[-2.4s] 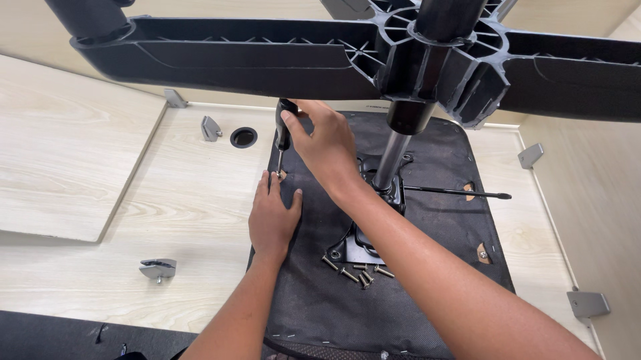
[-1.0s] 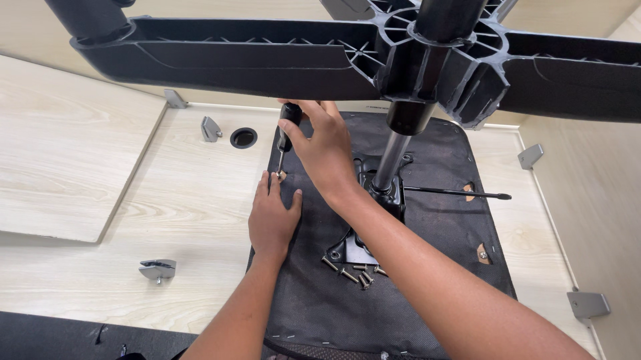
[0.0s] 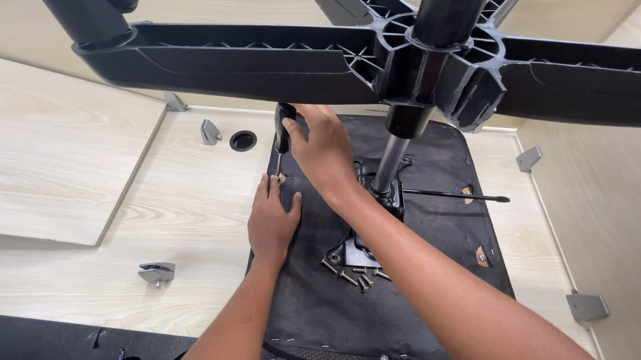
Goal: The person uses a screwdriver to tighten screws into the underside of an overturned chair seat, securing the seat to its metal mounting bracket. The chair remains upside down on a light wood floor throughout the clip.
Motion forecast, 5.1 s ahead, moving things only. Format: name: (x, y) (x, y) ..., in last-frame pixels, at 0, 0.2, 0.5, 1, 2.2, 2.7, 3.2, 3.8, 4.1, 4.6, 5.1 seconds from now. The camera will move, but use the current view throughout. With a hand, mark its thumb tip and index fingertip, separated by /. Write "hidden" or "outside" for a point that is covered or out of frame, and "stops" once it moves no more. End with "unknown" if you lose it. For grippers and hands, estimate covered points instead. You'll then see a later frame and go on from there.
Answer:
black-handled screwdriver: (282, 139) (282, 141) (283, 141) (284, 141) (283, 140) (285, 140) (286, 141) (285, 140) (285, 140) (306, 137) (344, 157)
left hand: (297, 195)/(273, 178) (297, 196)/(273, 179) (297, 195)/(273, 178) (297, 195)/(274, 178) (297, 195)/(273, 178) (298, 195)/(273, 178) (297, 196)/(273, 180) (297, 194)/(273, 178) (295, 193)/(272, 177) (287, 191)/(275, 173) (286, 188)/(271, 168)
right hand: (286, 119)/(290, 104) (279, 124)/(287, 111) (284, 117)/(284, 102) (273, 123)/(294, 115) (275, 128)/(288, 123) (288, 123)/(295, 109) (291, 124)/(289, 106) (289, 122)/(299, 110) (293, 124)/(300, 102) (313, 122)/(321, 101) (346, 146)/(336, 129)

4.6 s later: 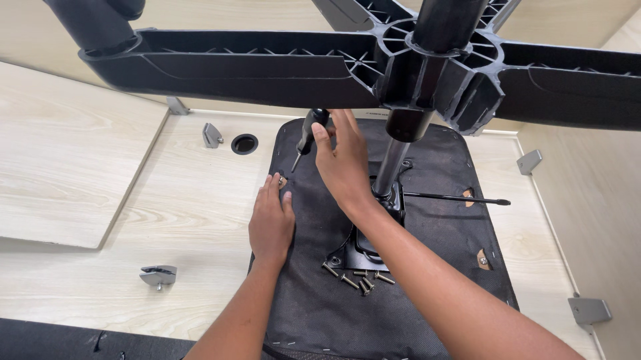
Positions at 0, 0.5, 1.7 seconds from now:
black-handled screwdriver: (306, 140) (344, 159) (350, 242)
left hand: (288, 193)/(276, 176) (287, 191)/(272, 171) (286, 178)/(280, 178)
right hand: (313, 125)/(321, 105) (346, 149)/(337, 132) (331, 200)/(315, 202)

